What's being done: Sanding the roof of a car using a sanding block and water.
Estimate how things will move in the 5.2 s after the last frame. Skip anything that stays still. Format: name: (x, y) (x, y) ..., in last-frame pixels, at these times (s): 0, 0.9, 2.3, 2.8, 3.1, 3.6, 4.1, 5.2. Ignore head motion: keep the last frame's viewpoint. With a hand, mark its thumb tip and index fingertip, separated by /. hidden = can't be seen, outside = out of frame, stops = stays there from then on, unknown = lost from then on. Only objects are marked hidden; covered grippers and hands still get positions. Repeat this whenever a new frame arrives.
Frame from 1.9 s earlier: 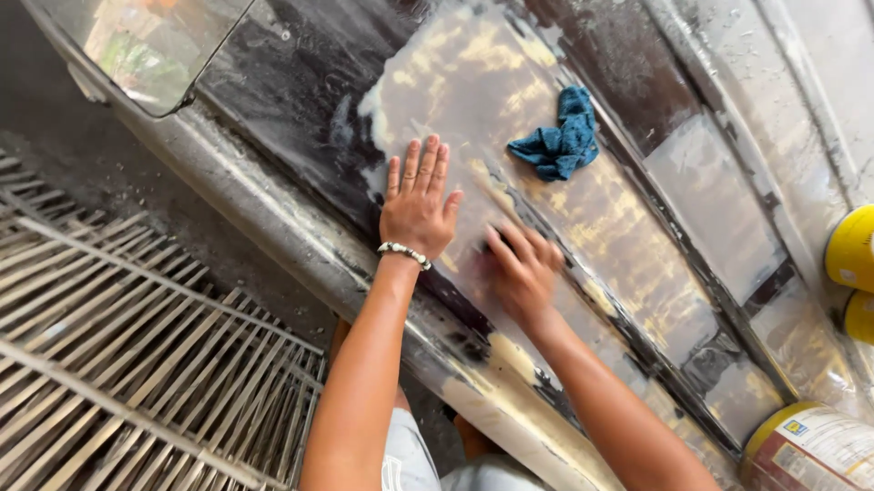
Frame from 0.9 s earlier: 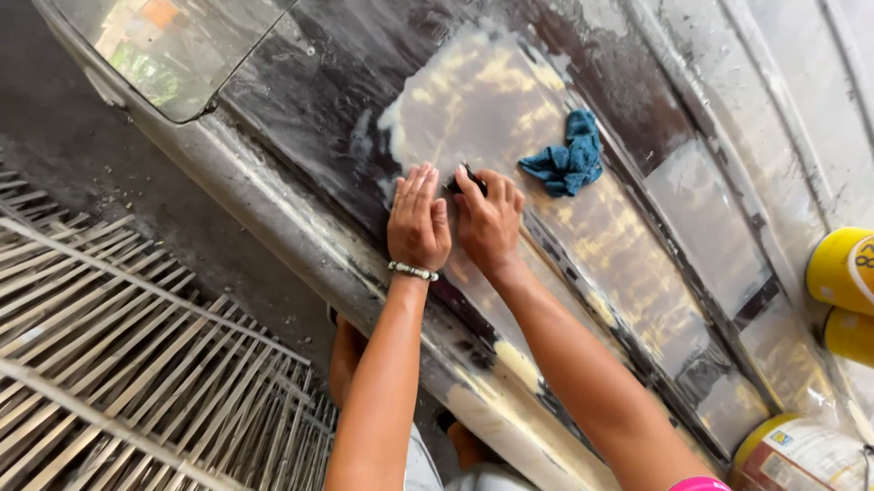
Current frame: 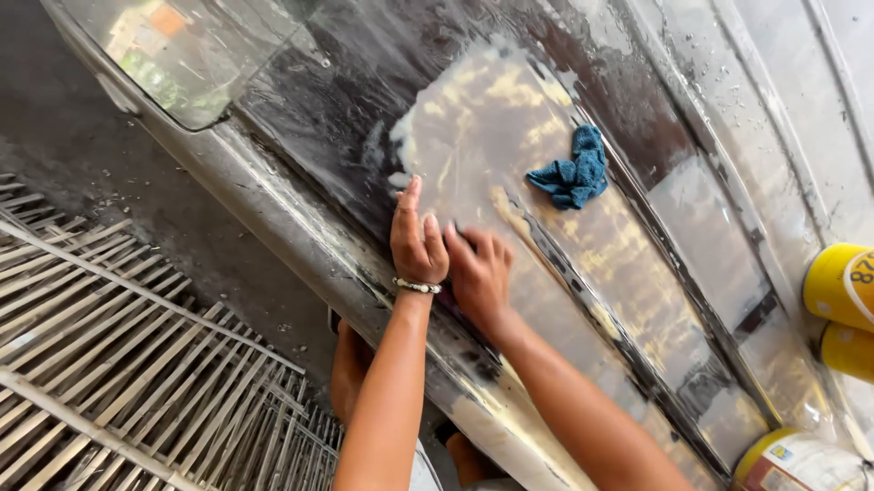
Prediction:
black sanding block: (463, 239) (451, 213) (419, 167) (401, 104) (402, 162) (414, 89) (437, 236) (468, 281)
left hand: (427, 218)/(412, 184) (425, 217)/(407, 181) (420, 221)/(389, 179) (410, 220)/(373, 181) (410, 222)/(368, 183) (408, 224)/(360, 186) (388, 220)/(360, 183) (445, 223)/(437, 188)
right hand: (452, 239)/(450, 215) (445, 232)/(441, 205) (416, 169)/(406, 143) (406, 130)/(394, 100) (396, 169)/(388, 140) (405, 114)/(396, 86) (426, 239)/(415, 215) (463, 301)/(455, 290)

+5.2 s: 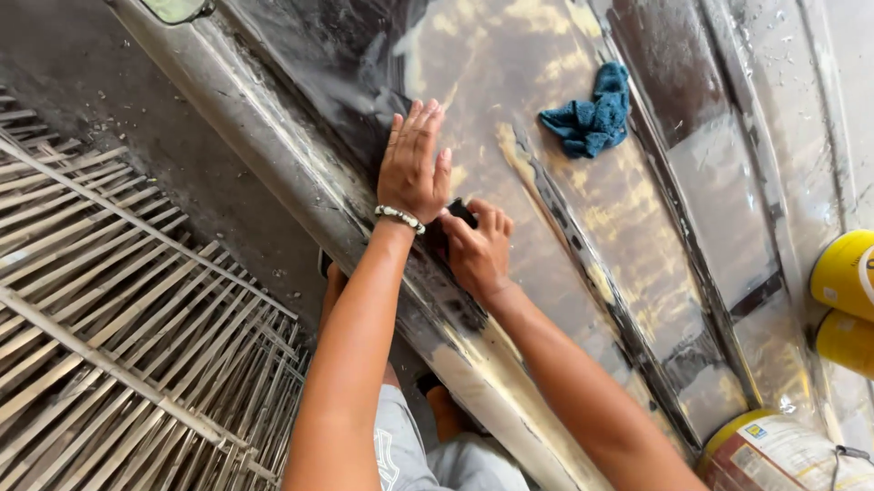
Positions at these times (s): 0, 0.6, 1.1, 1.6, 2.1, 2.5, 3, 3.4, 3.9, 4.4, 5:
black sanding block: (462, 213) (519, 304) (535, 316) (561, 311) (546, 254) (548, 262) (548, 241) (529, 208) (495, 112) (446, 19) (598, 186)
blue cloth: (593, 117) (593, 117) (593, 117) (593, 117) (593, 117) (593, 117) (593, 117) (593, 117) (593, 117) (593, 117) (595, 64)
left hand: (442, 143)/(436, 100) (458, 156)/(443, 103) (471, 164)/(447, 101) (473, 174)/(443, 118) (478, 187)/(445, 130) (478, 192)/(445, 137) (476, 193)/(445, 138) (466, 183)/(447, 133) (464, 181)/(442, 133) (460, 185)/(439, 136) (599, 119)/(613, 48)
right hand: (454, 234)/(446, 220) (501, 308)/(498, 296) (520, 324)/(512, 309) (539, 320)/(541, 301) (533, 270)/(532, 249) (532, 273)/(535, 253) (530, 252)/(540, 231) (513, 206)/(519, 179) (480, 124)/(480, 91) (442, 53)/(441, 18) (587, 195)/(608, 178)

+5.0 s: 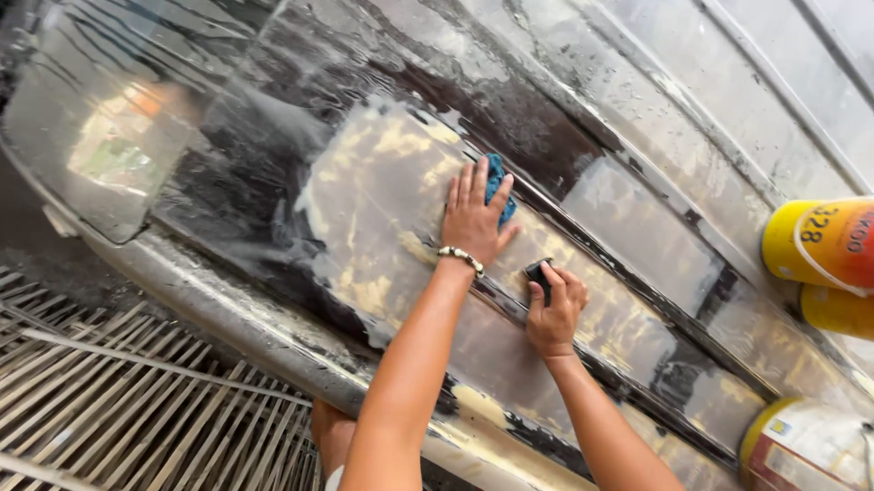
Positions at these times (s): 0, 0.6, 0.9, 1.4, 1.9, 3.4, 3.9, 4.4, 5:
black sanding block: (541, 274) (537, 232) (496, 163) (525, 193) (534, 204) (460, 134) (442, 121) (455, 118) (455, 132)
blue cloth: (497, 188) (424, 204) (423, 207) (424, 209) (426, 215) (420, 208) (419, 207) (426, 206) (425, 203)
left hand: (519, 226)/(506, 175) (436, 213)/(426, 187) (440, 226)/(429, 195) (440, 228)/(429, 195) (442, 227)/(430, 194) (440, 227)/(427, 193) (442, 231)/(427, 196) (440, 226)/(427, 194) (441, 223)/(428, 192)
right hand: (535, 283)/(546, 266) (526, 235)/(534, 219) (487, 185)/(484, 173) (505, 199)/(501, 192) (511, 204)/(509, 198) (446, 145)/(442, 139) (436, 139)/(434, 133) (446, 131)/(445, 125) (446, 148)/(449, 143)

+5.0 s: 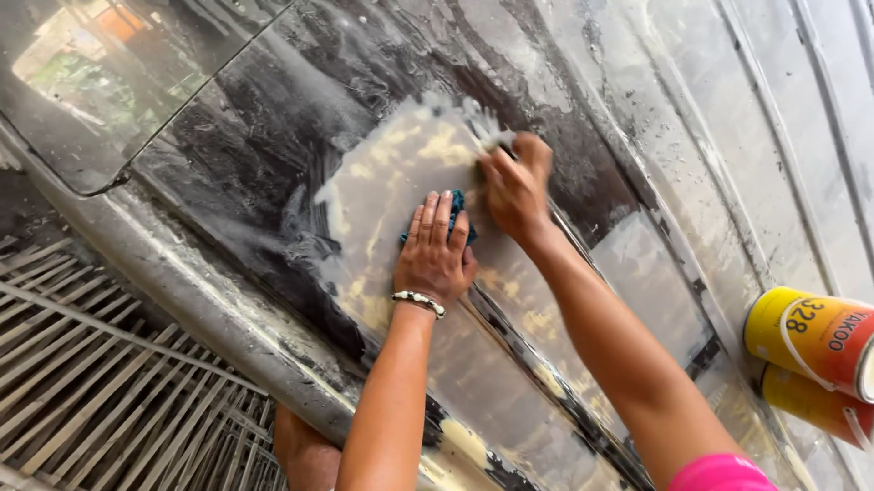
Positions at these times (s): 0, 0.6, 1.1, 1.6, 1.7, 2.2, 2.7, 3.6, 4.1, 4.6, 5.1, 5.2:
black sanding block: (503, 151) (486, 121) (471, 108) (472, 126) (456, 85) (452, 114) (431, 71) (428, 68) (397, 97) (388, 94) (360, 146) (363, 154)
blue cloth: (449, 218) (449, 217) (449, 214) (455, 223) (454, 215) (451, 221) (455, 215) (560, 115) (371, 226) (366, 241) (358, 252) (363, 255)
left hand: (467, 246)/(463, 210) (465, 247)/(461, 212) (467, 247)/(462, 212) (472, 245)/(468, 216) (470, 244)/(466, 215) (474, 245)/(467, 210) (474, 241)/(465, 211) (572, 101)/(549, 116) (387, 217)/(373, 210) (375, 227)/(365, 217) (362, 244)/(360, 236) (363, 249)/(360, 238)
right hand: (489, 166)/(493, 162) (476, 144)/(475, 137) (457, 132)/(462, 129) (452, 133)/(453, 130) (452, 98)/(460, 101) (436, 120)/(438, 117) (421, 80)/(424, 78) (420, 84)/(422, 77) (403, 95)/(401, 83) (390, 111)/(381, 101) (365, 137)/(359, 128) (353, 154)/(344, 143)

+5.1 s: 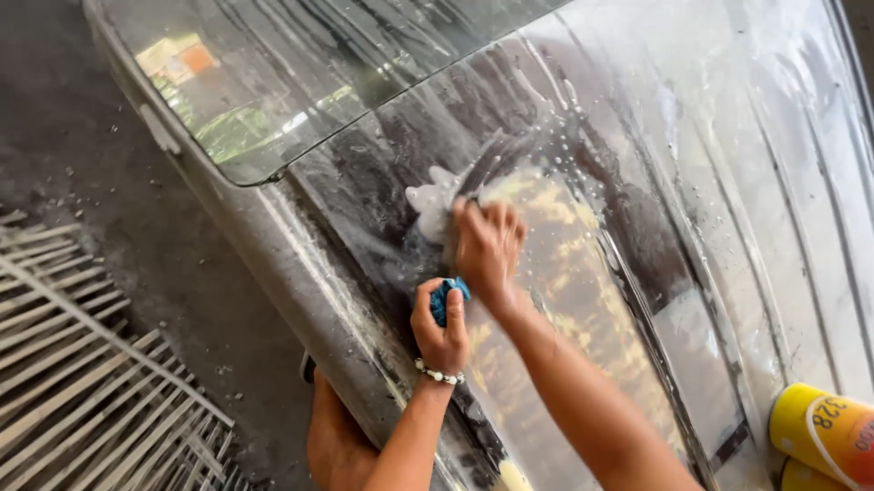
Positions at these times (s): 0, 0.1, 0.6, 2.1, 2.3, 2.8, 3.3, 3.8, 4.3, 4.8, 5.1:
black sanding block: (467, 209) (473, 216) (467, 189) (470, 252) (482, 180) (526, 205) (540, 177) (539, 164) (552, 144) (532, 191) (503, 194)
blue cloth: (448, 297) (454, 301) (441, 302) (436, 305) (441, 304) (463, 267) (469, 267) stops
left hand: (457, 291)/(450, 284) (458, 295)/(451, 286) (448, 296)/(441, 289) (440, 296)/(431, 287) (448, 298)/(439, 286) (486, 276)/(471, 247) (490, 268)/(482, 238) (490, 268)/(481, 239) (491, 268)/(482, 238) (489, 276)/(480, 244) (488, 274)/(479, 246)
right hand: (475, 202)/(470, 194) (465, 214)/(458, 204) (462, 215)/(458, 208) (464, 248)/(455, 233) (466, 211)/(458, 197) (527, 207)/(525, 197) (528, 179)/(527, 174) (537, 154)/(542, 155) (542, 154)/(545, 155) (539, 150)/(540, 150) (511, 179)/(513, 176)

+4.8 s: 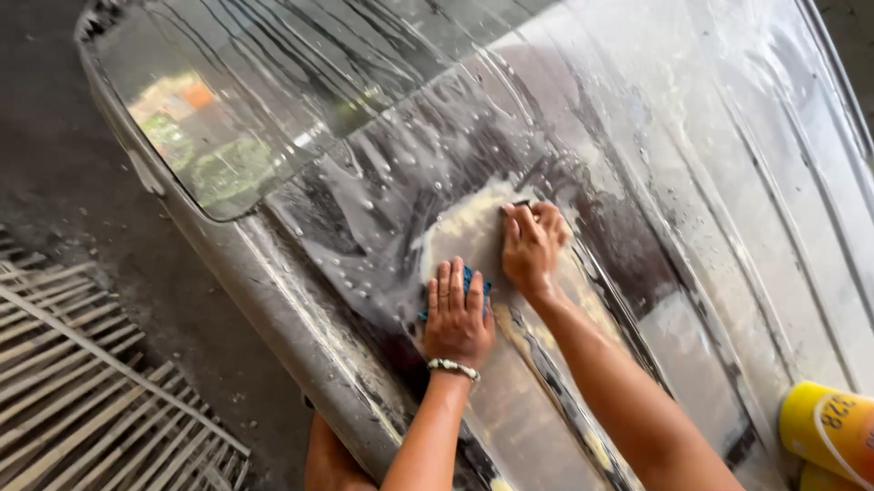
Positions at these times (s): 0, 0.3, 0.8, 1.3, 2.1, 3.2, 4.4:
black sanding block: (522, 210) (493, 216) (513, 160) (478, 182) (599, 305) (598, 303) (458, 241)
blue cloth: (468, 289) (467, 289) (471, 288) (459, 288) (551, 352) stops
left hand: (486, 299)/(474, 268) (484, 297)/(472, 270) (482, 293)/(467, 270) (468, 295)/(451, 273) (499, 290)/(482, 242) (475, 279)/(431, 236) (441, 269)/(426, 236)
right hand: (525, 170)/(526, 170) (499, 201)/(501, 197) (503, 177)/(504, 173) (479, 195)/(476, 186) (591, 312)/(598, 300) (588, 310)/(594, 298) (447, 232)/(453, 234)

